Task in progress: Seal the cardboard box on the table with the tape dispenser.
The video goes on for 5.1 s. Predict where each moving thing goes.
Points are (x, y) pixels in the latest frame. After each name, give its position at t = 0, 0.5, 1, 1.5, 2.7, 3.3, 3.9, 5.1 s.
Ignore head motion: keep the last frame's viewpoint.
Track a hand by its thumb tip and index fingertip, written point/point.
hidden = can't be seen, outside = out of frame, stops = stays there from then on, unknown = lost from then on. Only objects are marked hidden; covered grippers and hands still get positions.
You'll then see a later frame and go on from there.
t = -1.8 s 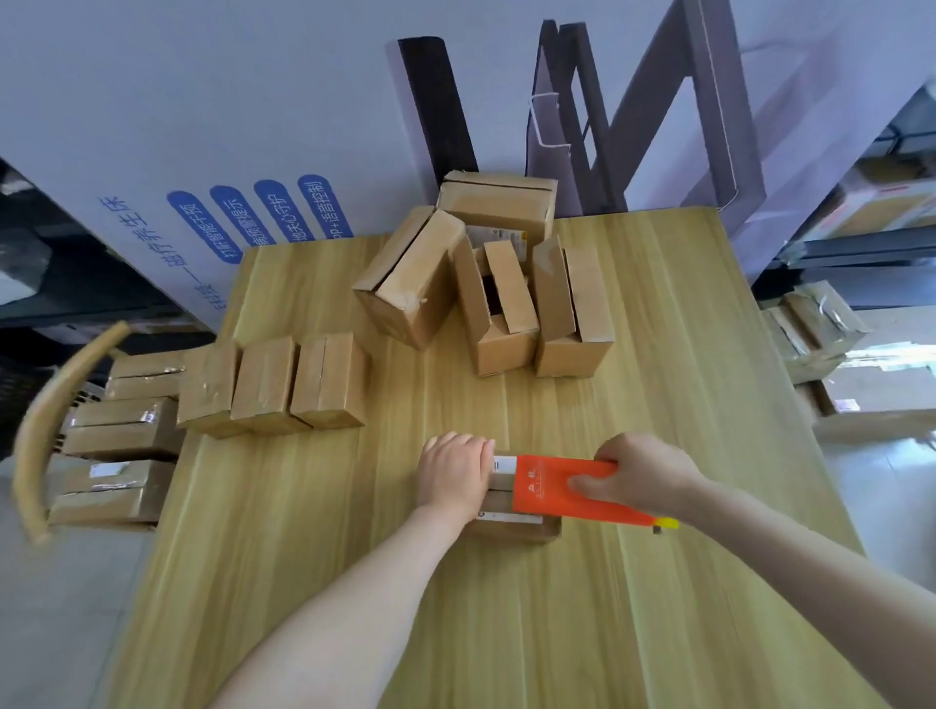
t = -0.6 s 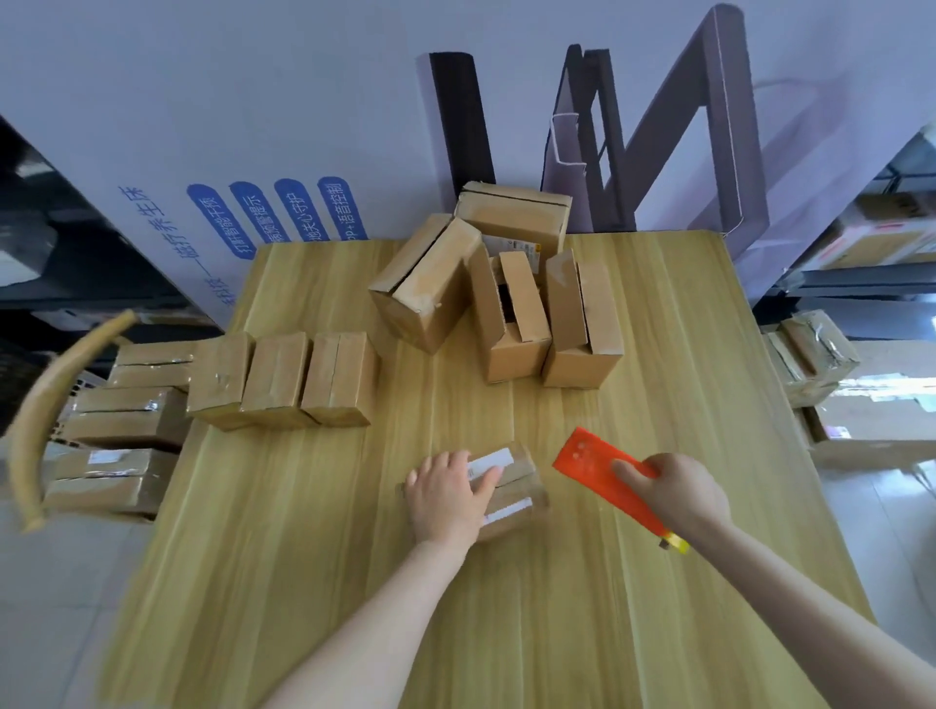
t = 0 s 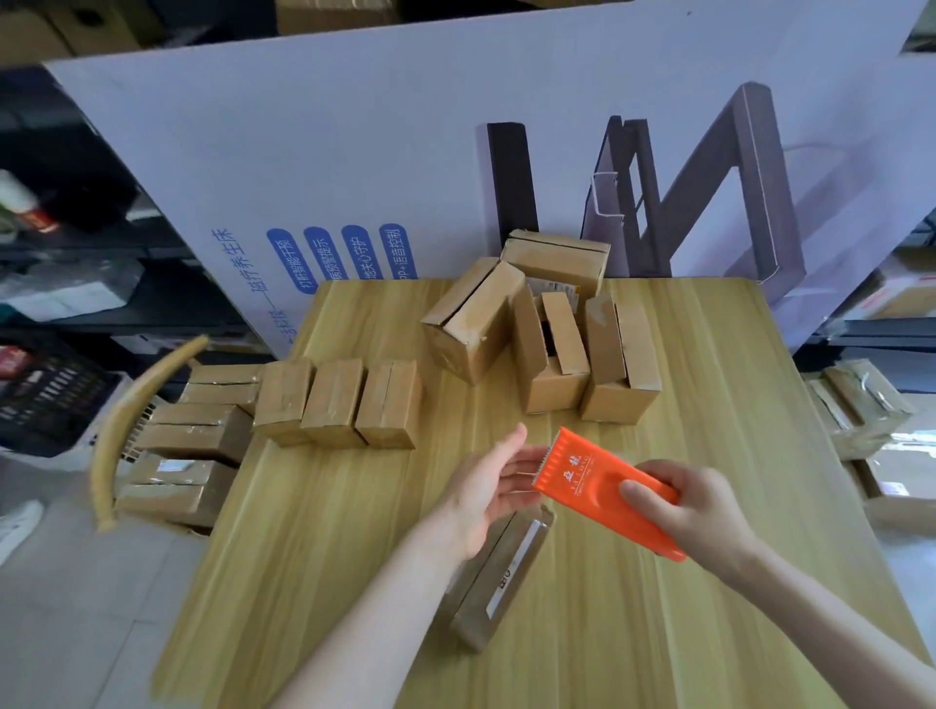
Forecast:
orange tape dispenser: (610, 494) (611, 510) (610, 516) (600, 512) (614, 545) (610, 528) (608, 499) (602, 501)
cardboard box with two white label strips: (494, 573) (494, 573) (494, 573) (494, 573) (492, 567) (500, 571) (558, 555) (554, 557)
left hand: (527, 429)/(551, 457) (546, 470)/(553, 476) (535, 471)/(545, 478) (517, 469)/(527, 467) (464, 475)/(454, 470) (496, 479)/(491, 510) (488, 500)/(498, 512) (501, 514)/(491, 493)
right hand: (624, 489)/(623, 499) (623, 507)/(622, 515) (624, 510)/(619, 518) (608, 510)/(617, 521) (609, 520)/(634, 541) (588, 505)/(600, 522) (631, 468)/(629, 515) (618, 474)/(612, 521)

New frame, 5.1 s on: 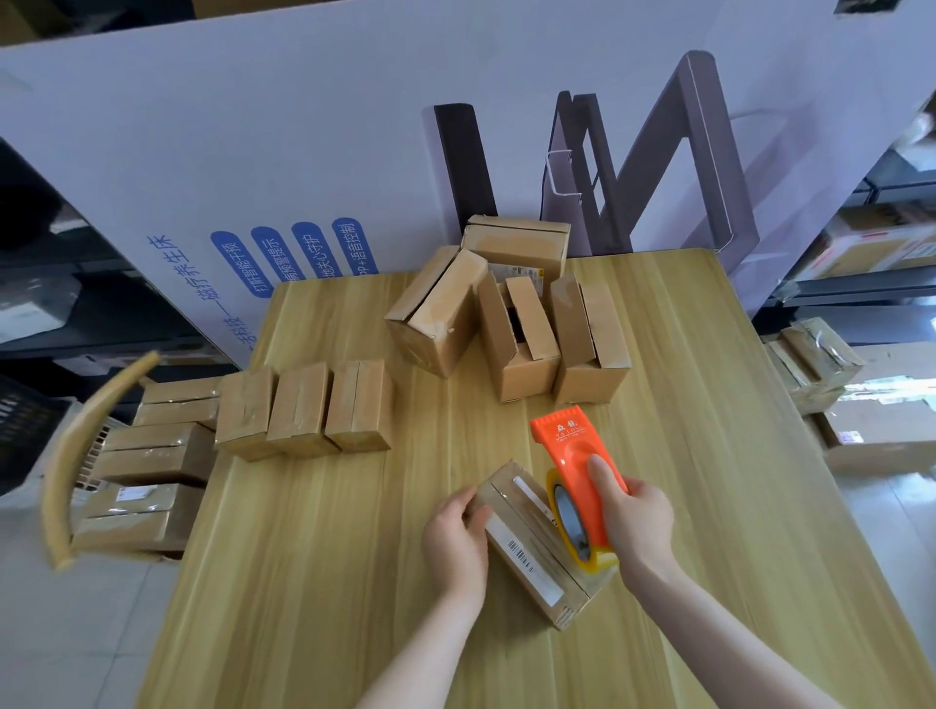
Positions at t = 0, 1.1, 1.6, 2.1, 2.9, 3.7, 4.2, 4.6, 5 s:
orange tape dispenser: (581, 485) (642, 474) (628, 482) (578, 496) (558, 507) (625, 521) (610, 525) (579, 526) (581, 502)
cardboard box with two white label strips: (538, 544) (556, 557) (481, 555) (471, 569) (471, 569) (471, 569) (471, 569) (465, 559) (473, 566)
left hand: (482, 508)/(470, 487) (537, 487)/(547, 452) (469, 503)/(440, 499) (530, 444)/(528, 448) (502, 450)/(499, 453) (435, 433)/(433, 435) (451, 463)/(453, 466) (440, 461)/(411, 455) (466, 480)/(466, 508)
right hand: (595, 457)/(592, 504) (666, 448)/(648, 485) (644, 461)/(639, 500) (584, 488)/(592, 502) (564, 497)/(582, 513) (626, 498)/(648, 522) (599, 500)/(630, 517) (577, 501)/(604, 522) (562, 477)/(584, 486)

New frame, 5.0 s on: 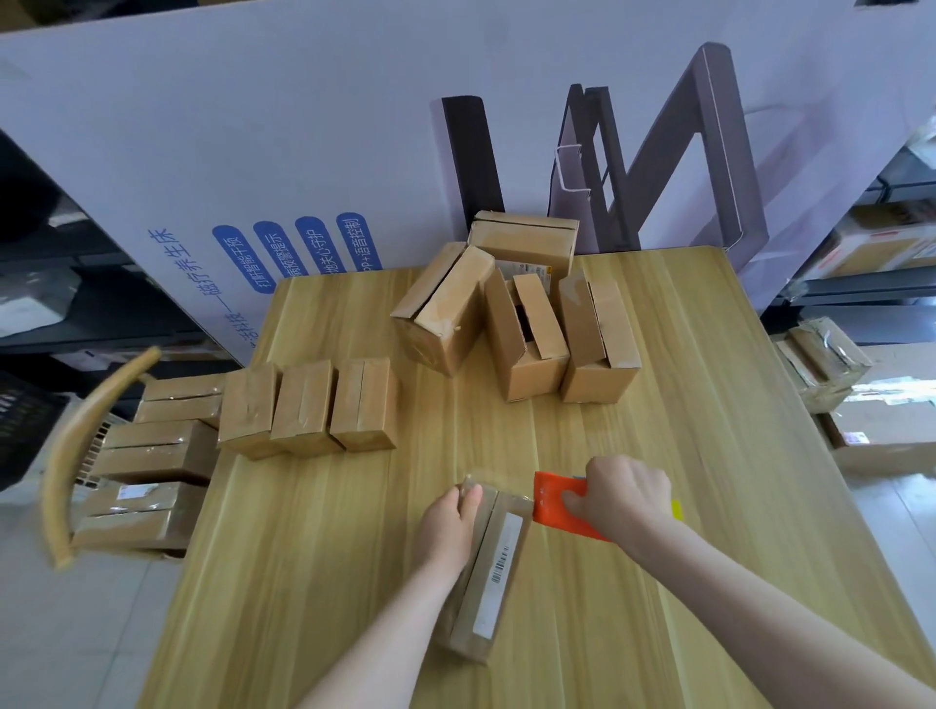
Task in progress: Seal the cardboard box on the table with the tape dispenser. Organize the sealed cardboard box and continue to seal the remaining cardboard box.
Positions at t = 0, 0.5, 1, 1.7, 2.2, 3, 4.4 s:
orange tape dispenser: (592, 506) (590, 475) (584, 499) (575, 499) (577, 500) (610, 430) hidden
cardboard box with two white label strips: (483, 570) (530, 562) (540, 569) (541, 574) (539, 571) (546, 579) hidden
left hand: (474, 481)/(474, 510) (474, 504)/(485, 516) (490, 516)/(496, 489) (487, 507)/(516, 489) (480, 506)/(464, 500) (523, 632)/(543, 520) unknown
right hand: (573, 480)/(595, 489) (600, 447)/(617, 494) (604, 463)/(599, 509) (591, 460)/(589, 506) (590, 460)/(586, 503) (632, 407)/(622, 448) unknown

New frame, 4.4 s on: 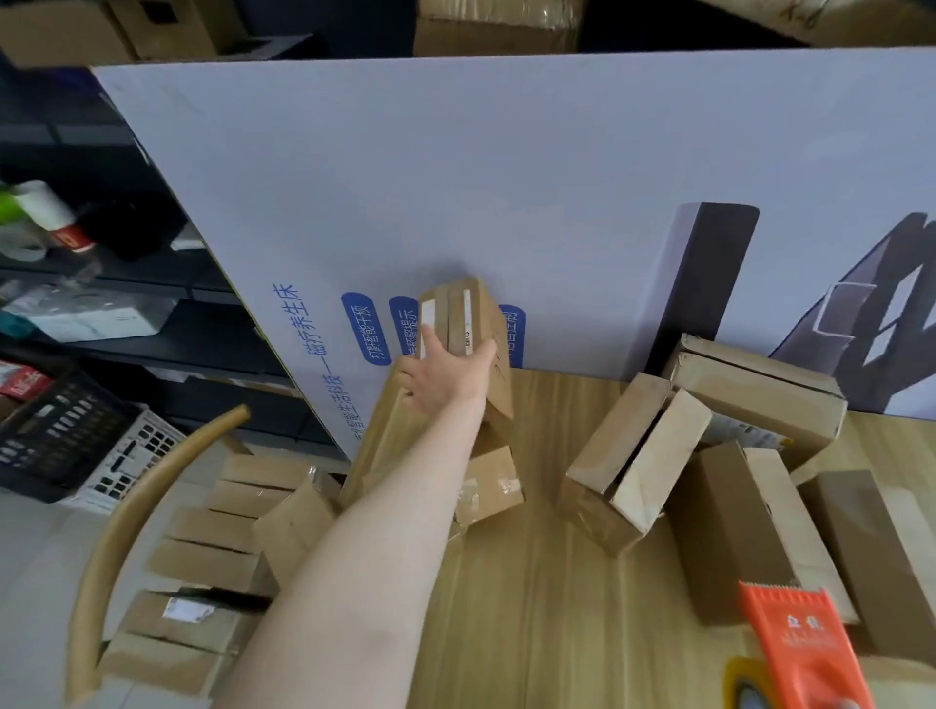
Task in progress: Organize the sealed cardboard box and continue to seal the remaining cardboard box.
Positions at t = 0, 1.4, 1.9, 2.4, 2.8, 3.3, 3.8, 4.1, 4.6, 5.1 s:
small taped cardboard box: (297, 529) hidden (371, 562) (371, 562) (371, 562) (371, 562) (371, 562) (371, 562) (344, 553) (410, 544)
small taped cardboard box: hidden hidden (489, 590) (489, 590) (428, 647) (440, 645) (421, 645) (467, 633) (479, 616) (503, 547)
small taped cardboard box: (487, 487) (487, 487) (509, 522) (544, 581) (596, 666) (555, 662) (630, 692) (563, 668) (557, 645) (573, 565)

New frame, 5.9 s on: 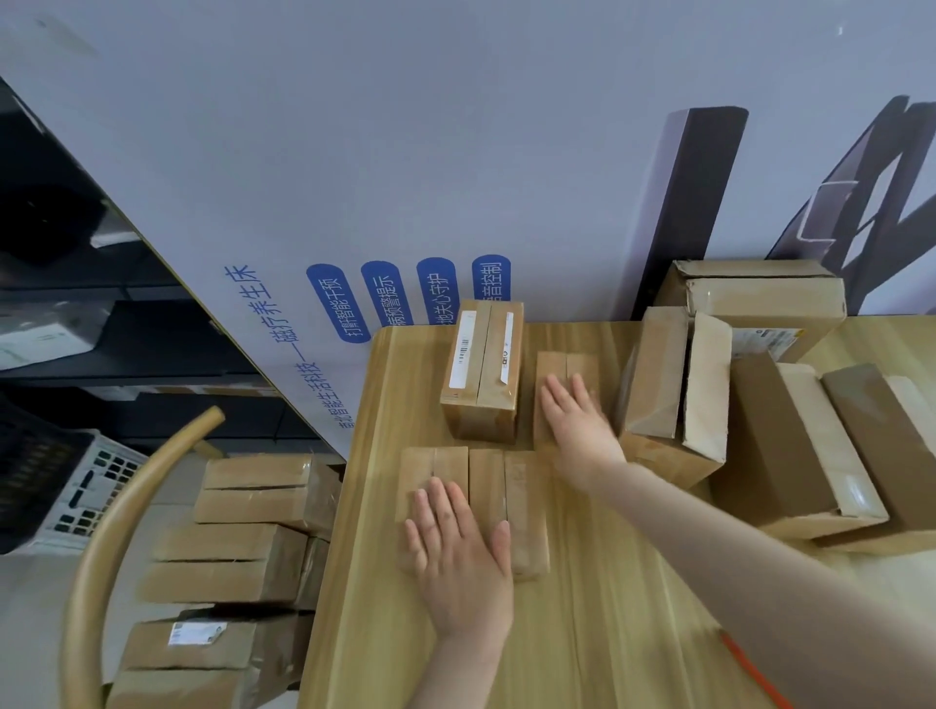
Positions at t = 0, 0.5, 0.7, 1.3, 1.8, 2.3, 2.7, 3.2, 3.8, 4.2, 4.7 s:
orange tape dispenser: (755, 670) (755, 670) (755, 670) (755, 670) (778, 655) (851, 640) outside outside outside outside outside
larger cardboard box: (674, 392) (674, 392) (678, 389) (775, 679) outside outside outside outside stops
small taped cardboard box: (434, 504) (479, 448) (476, 447) (480, 458) stops
small taped cardboard box: (509, 509) (557, 445) (554, 443) (550, 450) stops
small taped cardboard box: (567, 402) (543, 343) stops
left hand: (497, 514)/(448, 492) (546, 450)/(493, 434) (547, 449)/(499, 442) outside/(833, 638) outside outside outside/(910, 706) outside outside outside outside
right hand: (570, 436)/(547, 370) (555, 364)/(523, 322) (608, 372)/(625, 305) outside/(820, 673) outside outside outside unknown

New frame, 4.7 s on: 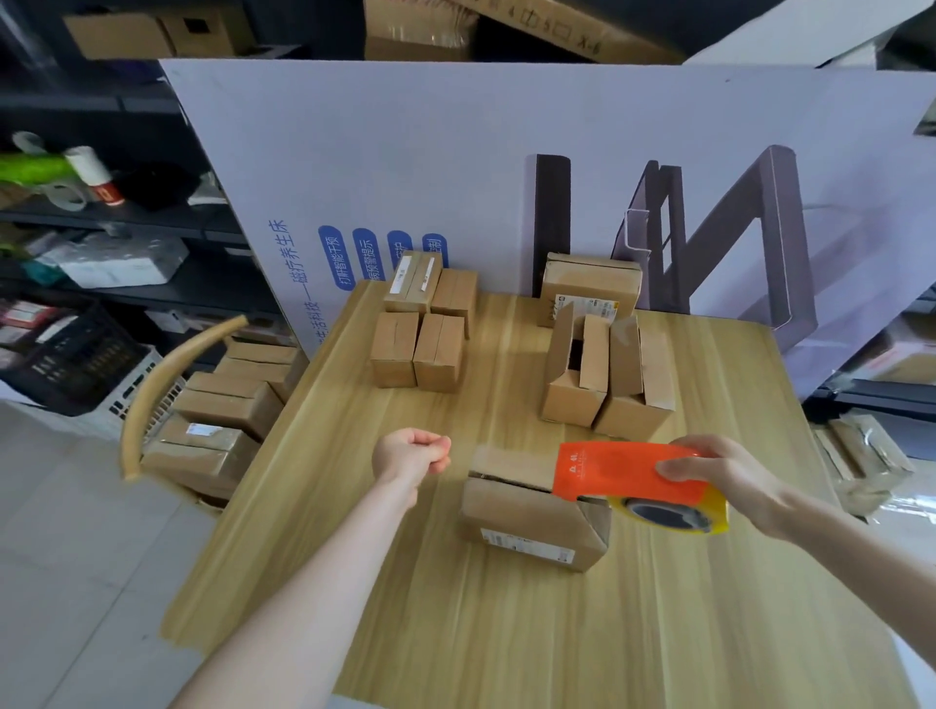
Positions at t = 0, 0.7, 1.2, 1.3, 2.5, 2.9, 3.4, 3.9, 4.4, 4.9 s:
orange tape dispenser: (641, 482) (611, 486) (616, 486) (617, 489) (667, 519) (651, 507) (673, 474) (656, 458) (630, 464) (703, 543)
larger cardboard box: (535, 507) (535, 507) (534, 501) (536, 506) (542, 495) (539, 494) (527, 505) (533, 531) stops
left hand: (446, 446)/(440, 446) (462, 470)/(463, 475) (451, 443)/(453, 426) (509, 430)/(516, 418) (547, 448)/(531, 469) (550, 448)/(535, 472) (536, 481)/(503, 466) (587, 404)/(594, 418) (555, 428)/(572, 419) (547, 436)/(546, 433)
right hand: (658, 471)/(651, 465) (613, 478)/(626, 487) (597, 463)/(620, 471) (597, 463)/(631, 477) (660, 494)/(691, 510) (639, 466)/(664, 485) (688, 444)/(691, 480) (672, 441)/(677, 465) (643, 441)/(666, 468) (710, 509)/(730, 541)

